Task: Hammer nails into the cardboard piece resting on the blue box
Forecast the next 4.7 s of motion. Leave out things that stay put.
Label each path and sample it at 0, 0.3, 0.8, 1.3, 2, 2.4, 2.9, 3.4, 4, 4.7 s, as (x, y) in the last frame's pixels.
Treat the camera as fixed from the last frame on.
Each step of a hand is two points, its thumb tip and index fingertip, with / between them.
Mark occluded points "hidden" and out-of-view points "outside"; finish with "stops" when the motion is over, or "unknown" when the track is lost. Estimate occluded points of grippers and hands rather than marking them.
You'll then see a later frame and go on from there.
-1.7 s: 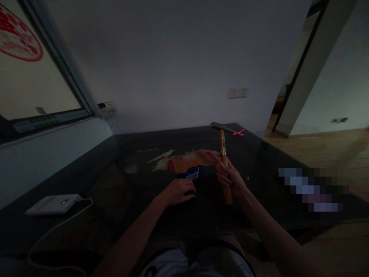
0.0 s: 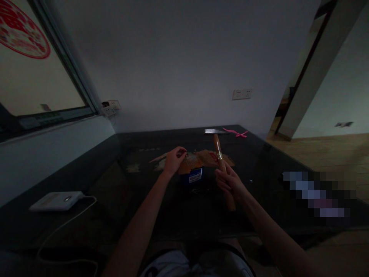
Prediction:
wooden-handled hammer: (220, 158) (212, 159) (206, 153) (207, 154) (207, 156) (206, 157) (207, 156) (220, 152) (219, 153) (198, 158)
left hand: (186, 154)/(186, 152) (186, 154)/(186, 152) (186, 156)/(186, 153) (186, 157)/(186, 155) (186, 157)/(187, 156) (186, 157)/(186, 156) (186, 158)/(186, 156) (183, 156)/(183, 149) (181, 157)/(182, 157) (181, 158)/(181, 158)
right hand: (217, 170)/(215, 163) (212, 173)/(209, 164) (209, 168)/(204, 156) (213, 171)/(205, 162) (214, 172)/(206, 165) (213, 173)/(206, 165) (213, 172)/(206, 157) (219, 165)/(215, 156) (218, 166)/(215, 157) (204, 169)/(198, 166)

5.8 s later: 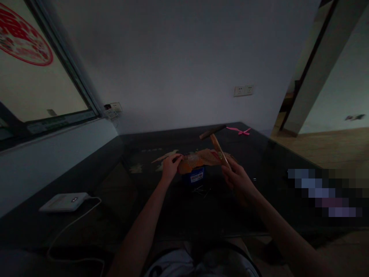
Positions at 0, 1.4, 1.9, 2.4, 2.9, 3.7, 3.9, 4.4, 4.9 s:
wooden-handled hammer: (221, 155) (227, 155) (229, 154) (229, 155) (227, 155) (223, 157) (219, 153) (210, 154) (209, 152)
small metal nail: hidden hidden hidden (217, 190) (197, 157) (191, 153) stops
left hand: (182, 157)/(184, 158) (211, 195)/(208, 193) (213, 188)/(214, 188) (215, 189)/(217, 187) (195, 161)/(198, 154) (190, 154)/(191, 151) (190, 155)/(191, 153) stops
right hand: (222, 167)/(219, 159) (225, 168)/(223, 158) (227, 166)/(225, 160) (226, 166)/(225, 159) (225, 167)/(224, 158) (222, 170)/(220, 162) (220, 168)/(216, 158) (215, 167)/(206, 160) (216, 167)/(207, 158)

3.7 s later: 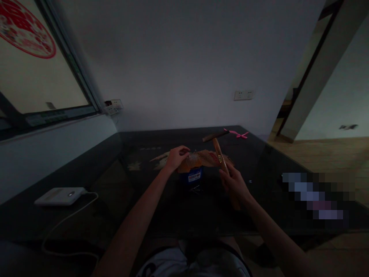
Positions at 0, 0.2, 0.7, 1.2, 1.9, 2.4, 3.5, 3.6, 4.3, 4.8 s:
wooden-handled hammer: (220, 158) (217, 155) (209, 155) (207, 153) (207, 154) (207, 157) stops
right hand: (219, 171)/(218, 163) (217, 169)/(214, 160) (213, 168)/(205, 160) (213, 168)/(205, 159) (213, 168)/(205, 160) (213, 171)/(207, 166) stops

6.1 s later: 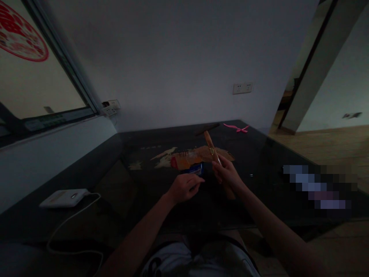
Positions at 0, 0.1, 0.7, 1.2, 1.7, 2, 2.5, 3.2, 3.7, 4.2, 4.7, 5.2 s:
small metal nail: hidden hidden hidden (202, 180) (201, 178) (193, 168) (190, 148) (191, 149) (192, 151) stops
left hand: (197, 184)/(203, 181) (197, 186)/(202, 184) (196, 187)/(197, 186) (199, 179)/(199, 178) (199, 179)/(202, 178) (191, 167)/(192, 157) (191, 147)/(190, 144) (192, 150)/(191, 147) (192, 151)/(191, 150) stops

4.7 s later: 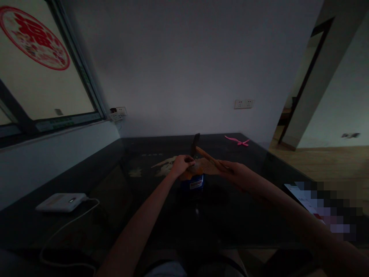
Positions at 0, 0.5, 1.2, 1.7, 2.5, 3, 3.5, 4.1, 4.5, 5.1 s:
right hand: (221, 174)/(213, 167) (220, 175)/(212, 167) (215, 175)/(208, 168) (214, 178)/(208, 175) (216, 176)/(209, 167) (216, 178)/(210, 169) (219, 180)/(214, 174) (220, 180)/(215, 174) (220, 177)/(213, 167) (220, 176)/(211, 168)

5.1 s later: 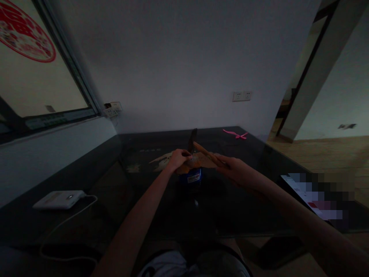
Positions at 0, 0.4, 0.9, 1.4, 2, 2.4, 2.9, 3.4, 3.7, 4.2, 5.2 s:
wooden-handled hammer: (209, 155) (210, 155) (221, 157) (224, 159) (225, 160) (225, 161) (225, 160) (224, 160) (224, 161) (219, 159) (213, 156)
small metal nail: hidden hidden hidden hidden (196, 189) (197, 192) (198, 186) (193, 149) (194, 154) (195, 156) (193, 158)
left hand: (191, 157)/(191, 157) (191, 158)/(191, 157) (179, 158)/(181, 154) (190, 195)/(190, 192) (190, 194)/(192, 194) (195, 192)/(195, 191) (195, 191)/(197, 185) (192, 147)/(191, 147) (194, 153)/(193, 153) (194, 155)/(194, 154) (194, 157)/(193, 155)
right hand: (218, 169)/(209, 161) (218, 168)/(210, 159) (224, 171)/(220, 161) (226, 171)/(223, 168) (227, 170)/(224, 165) (227, 170)/(224, 165) (227, 170)/(224, 166) (226, 170)/(223, 167) (225, 170)/(223, 168) (218, 171)/(216, 164) (219, 168)/(213, 162)

